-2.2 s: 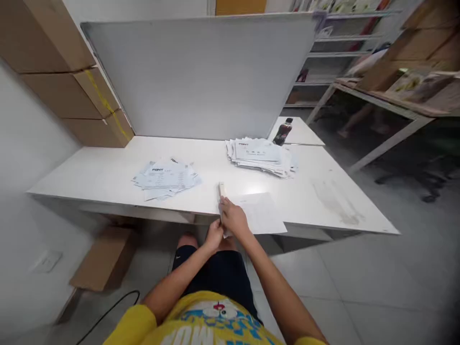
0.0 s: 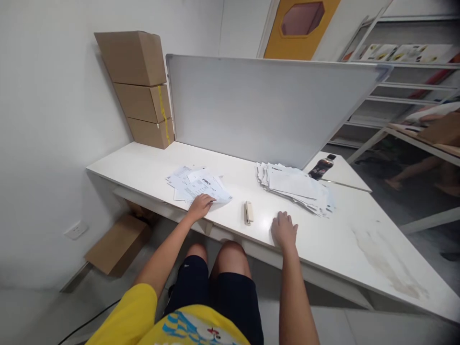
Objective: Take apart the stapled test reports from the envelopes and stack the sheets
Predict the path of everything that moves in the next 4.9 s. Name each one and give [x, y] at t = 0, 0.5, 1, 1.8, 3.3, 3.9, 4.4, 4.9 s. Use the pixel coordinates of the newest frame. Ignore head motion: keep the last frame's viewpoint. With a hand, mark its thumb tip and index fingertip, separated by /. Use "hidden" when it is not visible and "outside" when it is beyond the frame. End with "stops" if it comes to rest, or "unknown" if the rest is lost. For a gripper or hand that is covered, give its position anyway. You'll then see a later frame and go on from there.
blue PONY report with table: [207, 186] [212, 191] [240, 240] [252, 238] [243, 241] [253, 243] [259, 247] [268, 247]
left hand: [210, 204]/[216, 201] [209, 203]/[215, 196] [229, 253]/[238, 249] [224, 232]/[225, 232] unknown
right hand: [276, 220]/[279, 213] [271, 228]/[277, 221] [246, 261]/[236, 247] [264, 253]/[264, 249] [259, 257]/[263, 250] [276, 255]/[278, 248] [285, 260]/[286, 249] [295, 260]/[298, 249]

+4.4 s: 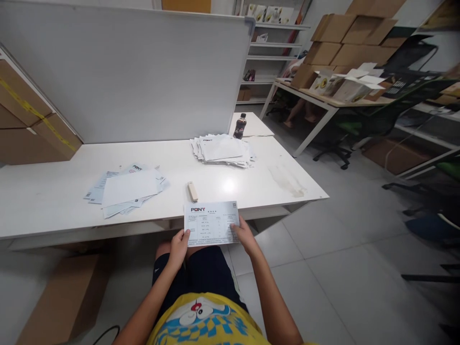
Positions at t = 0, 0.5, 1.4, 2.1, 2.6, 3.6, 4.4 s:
blue PONY report with table: [211, 223] [217, 220] [226, 212] [197, 226] [206, 168] [213, 158] [213, 158]
PONY Testing Report cover set: hidden hidden hidden hidden hidden [130, 192] [194, 227]
left hand: [190, 230]/[193, 230] [197, 226]/[200, 228] [203, 221]/[205, 226] [178, 236]/[183, 235] [181, 194]/[179, 185] [156, 192]/[145, 186] [204, 250]/[208, 231]
right hand: [231, 224]/[230, 214] [238, 220]/[238, 208] [199, 214]/[189, 199] [197, 240]/[185, 225] [226, 177]/[217, 167] [220, 193]/[223, 180] [206, 230]/[203, 224]

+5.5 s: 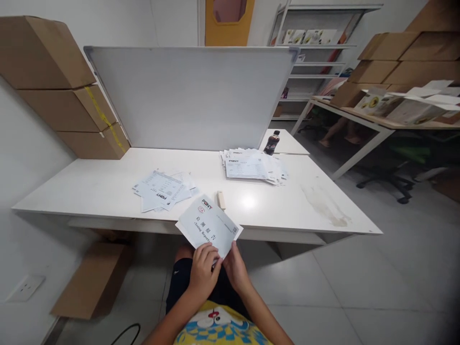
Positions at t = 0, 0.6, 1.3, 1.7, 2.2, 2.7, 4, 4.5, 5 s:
PONY Testing Report cover set: [209, 226] [216, 220] [229, 218] [244, 167] [247, 168] [250, 212] [264, 195] [249, 166] [249, 166]
left hand: [218, 258]/[221, 258] [192, 214]/[186, 201] [194, 218]/[196, 220] [186, 199]/[178, 190] [187, 200]/[180, 191] [188, 199]/[181, 191] [216, 214]/[224, 199] [220, 218]/[222, 199] [180, 207]/[173, 196]
right hand: [232, 242]/[222, 234] [235, 230]/[228, 225] [250, 224]/[249, 220] [258, 163]/[260, 163] [261, 172]/[262, 167] [274, 206]/[267, 200] [286, 203]/[283, 198] [260, 181]/[269, 174] [251, 218]/[256, 209]

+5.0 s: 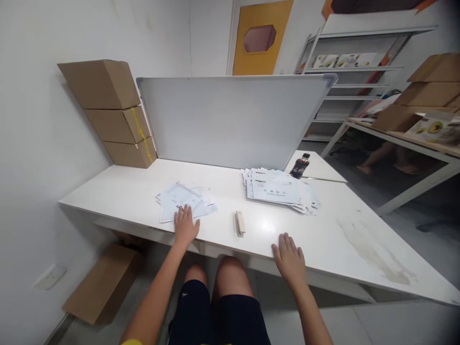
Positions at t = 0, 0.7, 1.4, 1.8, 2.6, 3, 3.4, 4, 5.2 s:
blue PONY report with table: [180, 200] [208, 267] [224, 254] [237, 222] [261, 259] [272, 251] [274, 251] [232, 241] [276, 189]
left hand: [199, 221]/[192, 208] [181, 261]/[177, 271] [196, 256]/[196, 245] [215, 226]/[214, 224] [239, 262]/[239, 258] [250, 255]/[250, 257] [249, 255]/[248, 257] [222, 246]/[221, 252] [209, 208]/[209, 203]
right hand: [275, 246]/[281, 236] [247, 274]/[235, 266] [247, 267]/[247, 261] [259, 237]/[257, 234] [295, 282]/[296, 263] [272, 250]/[262, 233] [247, 235]/[239, 228] [243, 248]/[240, 234] [271, 212]/[280, 204]

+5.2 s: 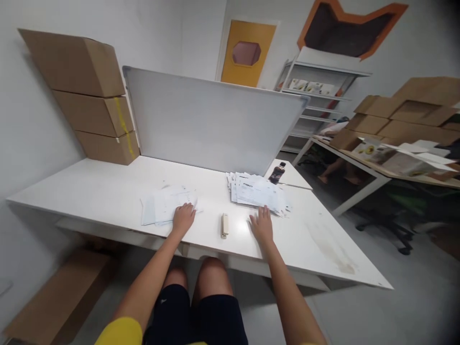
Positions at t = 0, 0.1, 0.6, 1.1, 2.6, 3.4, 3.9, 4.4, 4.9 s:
white report sheets with table: [175, 202] [173, 205] [181, 240] [198, 262] [230, 253] [244, 242] [235, 239] [233, 266] [239, 257]
blue report sheets with red stamp: hidden hidden [149, 234] [160, 238] [166, 216] stops
left hand: [194, 210]/[194, 205] [196, 210]/[190, 201] [182, 260]/[193, 240] [180, 267]/[195, 255] [198, 240]/[197, 234] [217, 249]/[223, 238] [212, 239]/[211, 236] [216, 256]/[213, 254] [222, 251]/[223, 254]
right hand: [252, 215]/[260, 207] [253, 223]/[259, 215] [251, 268]/[253, 256] [209, 268]/[206, 257] [257, 266]/[251, 259] [270, 248]/[265, 244] [258, 251]/[257, 249] [259, 268]/[260, 267] [266, 258]/[269, 253]

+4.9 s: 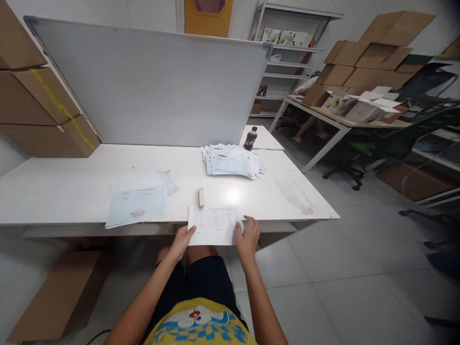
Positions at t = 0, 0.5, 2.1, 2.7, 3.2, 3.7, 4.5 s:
white report sheets with table: [215, 226] [225, 220] [233, 161] [227, 166] stops
blue report sheets with red stamp: [137, 206] [137, 206] [137, 206] [138, 212] [143, 216] [152, 223] [155, 224]
left hand: [198, 225]/[201, 227] [202, 220]/[207, 223] [178, 202]/[172, 192] [179, 206]/[181, 198] [153, 233]/[154, 223] [164, 243]/[171, 231] [166, 241]/[175, 237]
right hand: [238, 222]/[242, 216] [204, 212]/[197, 203] [237, 175]/[234, 167] [229, 197]/[229, 185] [227, 203]/[228, 195] stops

